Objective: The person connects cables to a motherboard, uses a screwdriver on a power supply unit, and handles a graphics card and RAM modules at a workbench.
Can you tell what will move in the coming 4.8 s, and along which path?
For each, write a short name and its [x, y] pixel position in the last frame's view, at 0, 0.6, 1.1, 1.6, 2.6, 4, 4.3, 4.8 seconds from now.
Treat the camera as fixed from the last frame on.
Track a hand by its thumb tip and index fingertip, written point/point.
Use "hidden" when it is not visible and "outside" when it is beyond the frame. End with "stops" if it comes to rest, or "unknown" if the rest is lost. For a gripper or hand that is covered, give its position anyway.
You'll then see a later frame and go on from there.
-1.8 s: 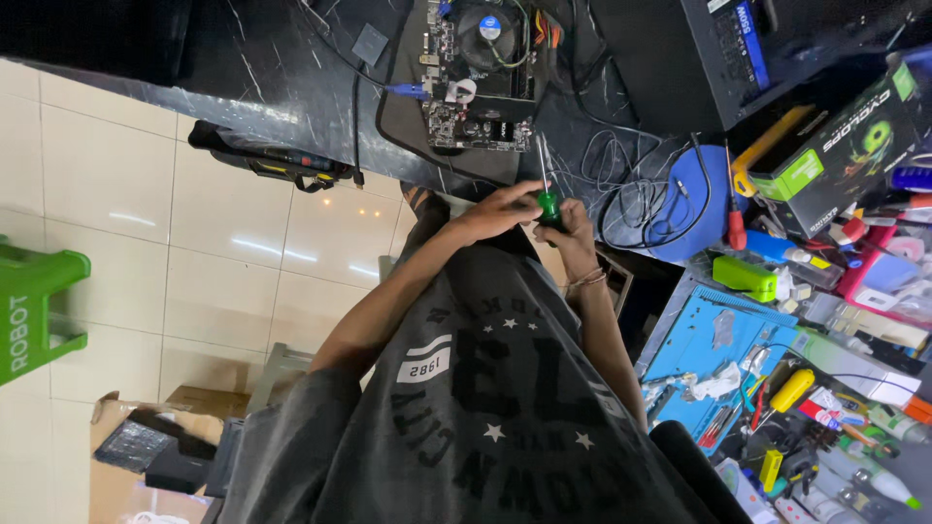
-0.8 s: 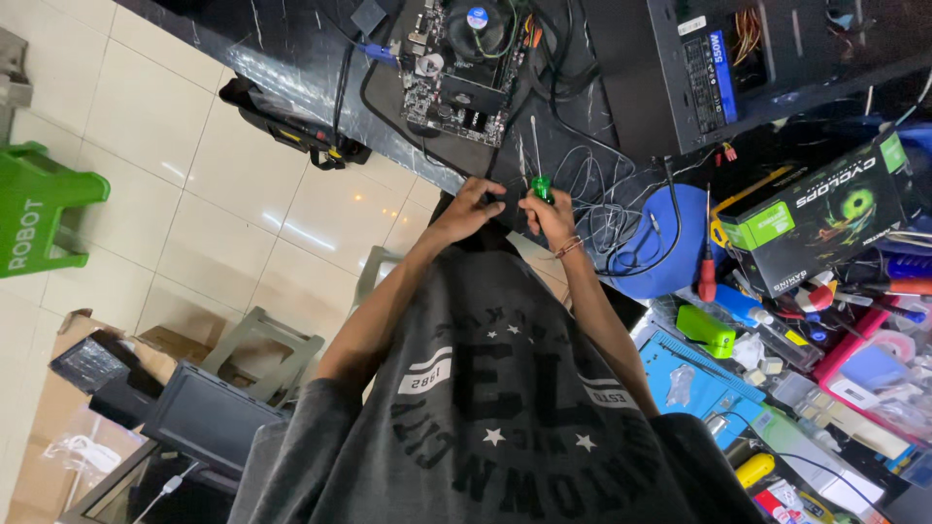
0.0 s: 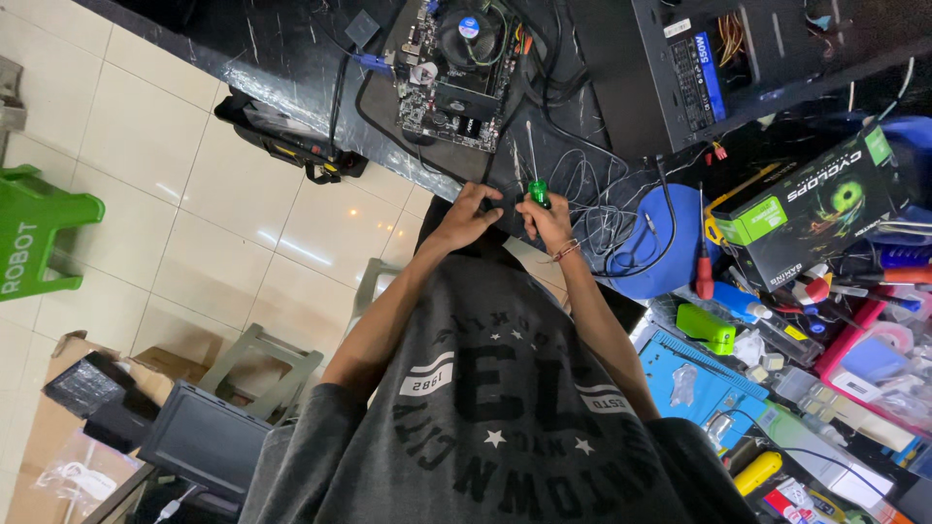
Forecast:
green-handled screwdriver: [536, 188] [528, 176] [526, 146] [547, 158] stops
left hand: [499, 211]/[500, 197] [504, 202]/[506, 190] [490, 189]/[495, 190] [360, 186]/[367, 183] [270, 43]/[244, 91] [243, 110]/[250, 132] [340, 224]/[346, 219] [624, 228]/[632, 200]
right hand: [518, 204]/[524, 206] [513, 182]/[518, 187] [493, 154]/[521, 161] [486, 182]/[485, 199] [320, 115]/[329, 163] [346, 186]/[344, 189] [401, 204]/[398, 196] [672, 215]/[666, 207]

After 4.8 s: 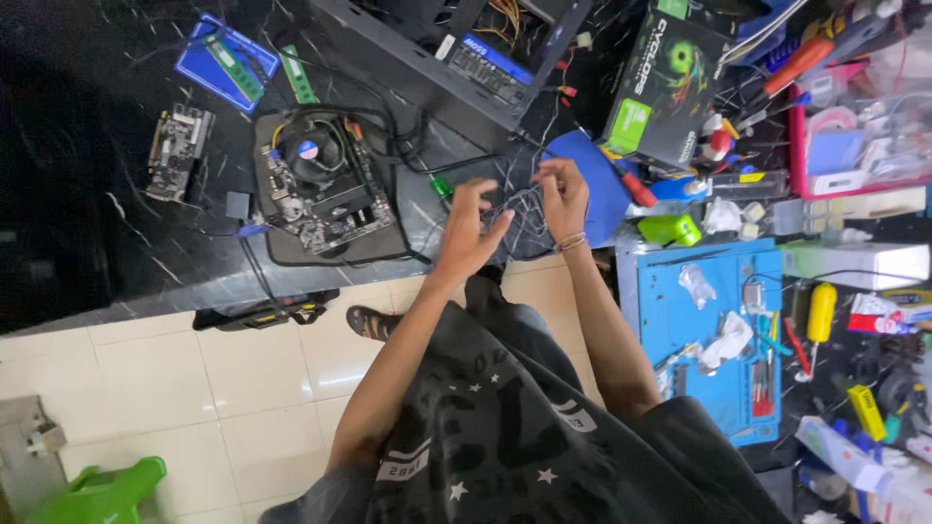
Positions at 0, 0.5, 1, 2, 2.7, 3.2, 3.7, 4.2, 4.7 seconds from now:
left hand: [509, 212]/[499, 187] [526, 177]/[508, 114] [524, 175]/[501, 117] unknown
right hand: [550, 169]/[541, 167] [519, 129]/[522, 146] [516, 126]/[516, 141] [520, 129]/[518, 138] [535, 138]/[532, 148] [542, 157]/[543, 139] [515, 182]/[513, 182] [378, 213]/[376, 202] [232, 239]/[209, 226]

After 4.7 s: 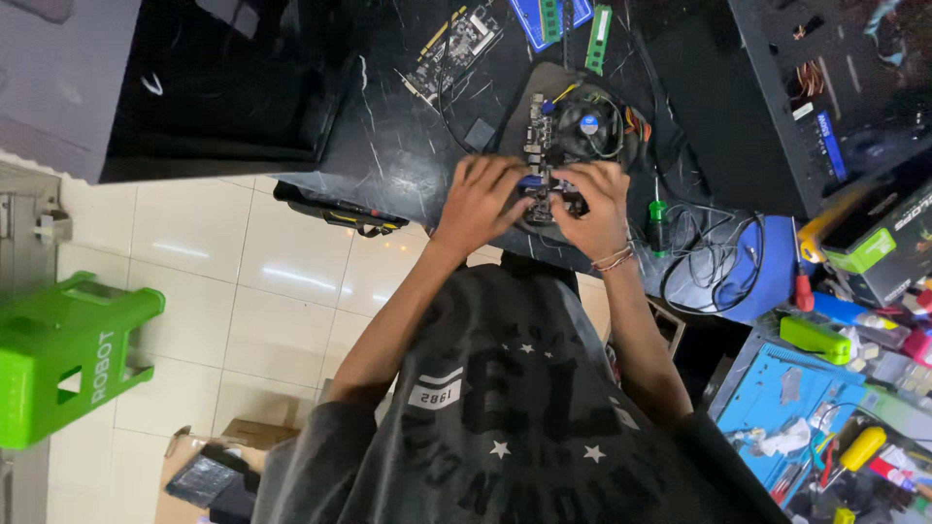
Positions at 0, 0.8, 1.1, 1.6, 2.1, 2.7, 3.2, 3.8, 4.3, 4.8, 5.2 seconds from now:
VGA cable with blue plug: [527, 182] [533, 184] [534, 183] [538, 182] [537, 182] [539, 183] [539, 183] [462, 180] [424, 191] [425, 183] [443, 159]
black video adapter with short cable: [479, 135] [479, 135] [479, 135] [479, 135] [479, 135] [479, 135] [479, 135] [479, 135] [477, 136] [476, 112] [436, 125]
left hand: [532, 194]/[527, 170] [532, 185]/[533, 176] [531, 180]/[530, 180] [534, 183]/[528, 185] [531, 185]/[529, 187] [528, 188]/[526, 186] [529, 190]/[526, 189] [456, 188]/[459, 174] [416, 198]/[419, 184] [415, 189]/[422, 170] [424, 161]/[436, 149]
right hand: [554, 191]/[553, 173] [542, 186]/[540, 173] [540, 188]/[541, 176] [546, 186]/[540, 175] [546, 191]/[540, 179] [542, 187]/[538, 179] [541, 188]/[539, 178] [534, 198]/[538, 167] [445, 230]/[458, 233] [453, 183]/[452, 179] [460, 230]/[457, 218]

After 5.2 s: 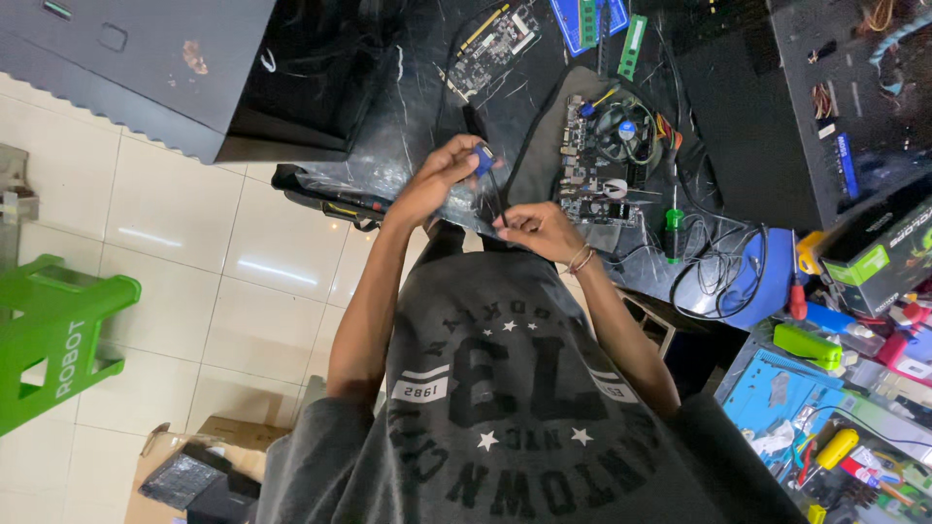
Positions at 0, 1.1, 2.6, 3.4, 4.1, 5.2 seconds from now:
VGA cable with blue plug: [482, 159] [455, 181] [462, 180] [467, 184] [459, 184] [475, 171]
black video adapter with short cable: [475, 124] [478, 194] [490, 198] [490, 207] [483, 206] [493, 192]
left hand: [478, 160]/[489, 149] [460, 180]/[471, 175] [469, 184]/[478, 179] [475, 192]/[483, 186] [465, 187]/[474, 183] [489, 176]/[496, 170]
right hand: [500, 231]/[496, 218] [484, 196]/[480, 180] [492, 199]/[486, 185] [471, 231]/[476, 198] [471, 229]/[476, 187] [505, 176]/[494, 183]

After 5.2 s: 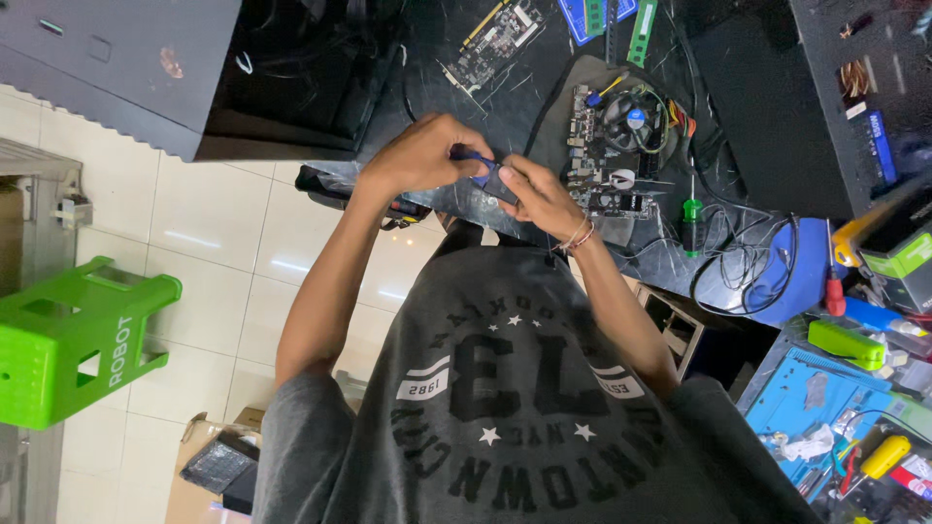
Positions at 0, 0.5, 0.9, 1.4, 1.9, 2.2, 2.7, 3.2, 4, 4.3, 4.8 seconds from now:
VGA cable with blue plug: [478, 166] [479, 162] [441, 139] [428, 140] stops
black video adapter with short cable: [499, 186] [499, 181] [461, 157] [451, 153] [458, 148] [444, 160] stops
left hand: [487, 170]/[494, 163] [486, 165]/[492, 156] [445, 154]/[451, 136] [544, 229]/[544, 211] [571, 205]/[565, 186] [564, 182]/[556, 171] [569, 183]/[561, 162] [561, 175]/[558, 168] [574, 177]/[567, 170] stops
right hand: [508, 170]/[499, 177] [501, 166]/[493, 174] [520, 210]/[510, 202] [509, 187]/[493, 185] [609, 173]/[594, 163] [616, 189]/[616, 170] [602, 181]/[600, 166] stops

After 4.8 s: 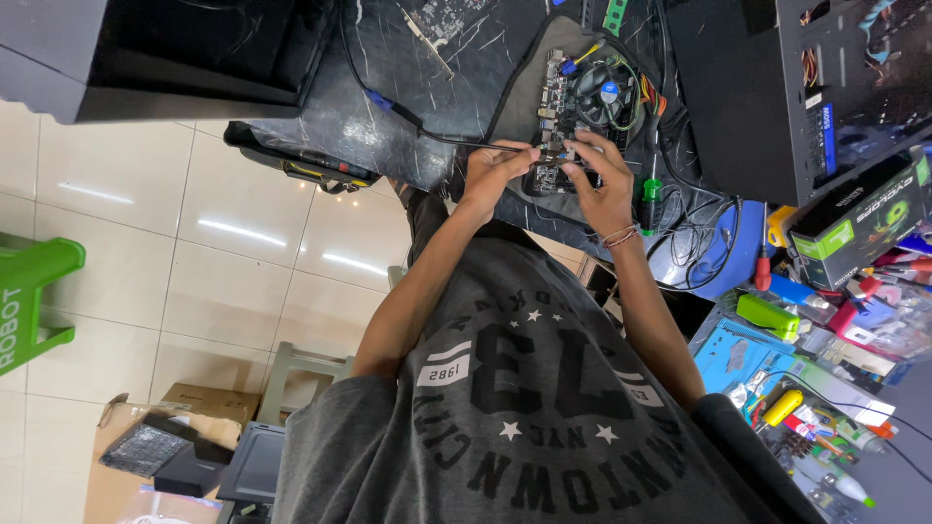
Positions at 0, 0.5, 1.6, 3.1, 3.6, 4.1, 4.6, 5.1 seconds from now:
left hand: [539, 154]/[533, 148] [542, 153]/[538, 145] [541, 161]/[540, 149] [544, 157]/[545, 149] [546, 163]/[544, 155] [545, 163]/[549, 152] stops

